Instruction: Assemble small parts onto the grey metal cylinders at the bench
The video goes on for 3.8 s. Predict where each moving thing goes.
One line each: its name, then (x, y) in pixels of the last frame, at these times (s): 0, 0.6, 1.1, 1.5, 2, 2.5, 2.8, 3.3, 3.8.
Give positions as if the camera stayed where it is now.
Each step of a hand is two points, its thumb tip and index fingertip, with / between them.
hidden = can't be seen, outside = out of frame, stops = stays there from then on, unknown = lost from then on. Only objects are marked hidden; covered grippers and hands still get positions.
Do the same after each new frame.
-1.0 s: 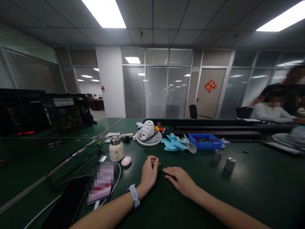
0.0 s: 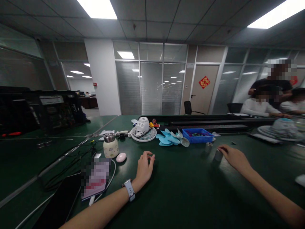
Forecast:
grey metal cylinder: (208, 148) (208, 148) (208, 148) (209, 145) (174, 164) (168, 165) (170, 164) (168, 166) (202, 141)
left hand: (153, 156)/(153, 155) (153, 156)/(153, 156) (153, 156)/(153, 157) (155, 157)/(154, 157) (161, 161)/(160, 157) (170, 165)/(168, 153) (171, 162)/(166, 152) (161, 167)/(158, 153) (159, 160)/(156, 154)

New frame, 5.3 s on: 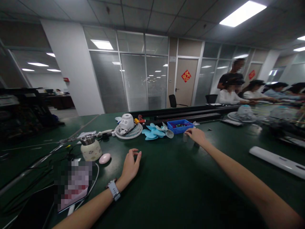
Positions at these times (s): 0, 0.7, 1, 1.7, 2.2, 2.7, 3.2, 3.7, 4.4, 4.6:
grey metal cylinder: (197, 141) (197, 141) (198, 140) (147, 160) (147, 161) (175, 142) (192, 138) stops
left hand: (140, 152)/(138, 151) (143, 159)/(144, 156) (143, 159)/(143, 155) (145, 157)/(144, 149) (143, 151)/(137, 140) (141, 154)/(138, 148) (138, 154)/(139, 152) stops
right hand: (186, 132)/(186, 132) (190, 140)/(194, 131) (196, 140)/(198, 136) (147, 167)/(146, 152) (147, 168)/(147, 150) (174, 147)/(172, 139) (190, 139)/(193, 132) (143, 164)/(141, 159) (195, 133)/(194, 133) (193, 135)/(193, 135)

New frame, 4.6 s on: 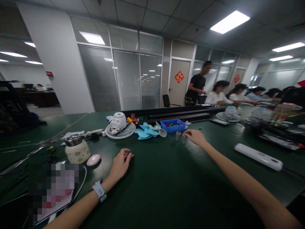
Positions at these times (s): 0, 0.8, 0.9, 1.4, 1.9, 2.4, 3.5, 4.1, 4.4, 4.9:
grey metal cylinder: (178, 136) (162, 147) (160, 148) (144, 159) (143, 161) (173, 129) (177, 137) stops
left hand: (132, 154)/(131, 152) (131, 155)/(131, 152) (132, 155)/(131, 152) (143, 159)/(138, 147) (137, 154)/(131, 145) (134, 155)/(130, 149) (126, 150)/(126, 150) (129, 150)/(127, 150) stops
right hand: (185, 134)/(185, 134) (171, 137)/(170, 134) (166, 140)/(165, 136) (144, 165)/(142, 149) (142, 167)/(141, 151) (172, 133)/(170, 127) (135, 165)/(131, 161) (179, 128)/(179, 129) (177, 130)/(177, 131) (177, 132)/(178, 130)

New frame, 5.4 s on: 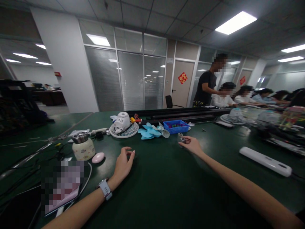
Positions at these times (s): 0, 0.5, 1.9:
grey metal cylinder: (181, 138) (142, 157) (189, 138)
left hand: (134, 151)/(130, 148) (140, 155)/(136, 149) (132, 150)/(129, 148)
right hand: (178, 143)/(179, 138) (139, 165)/(139, 150) (186, 138)/(190, 131)

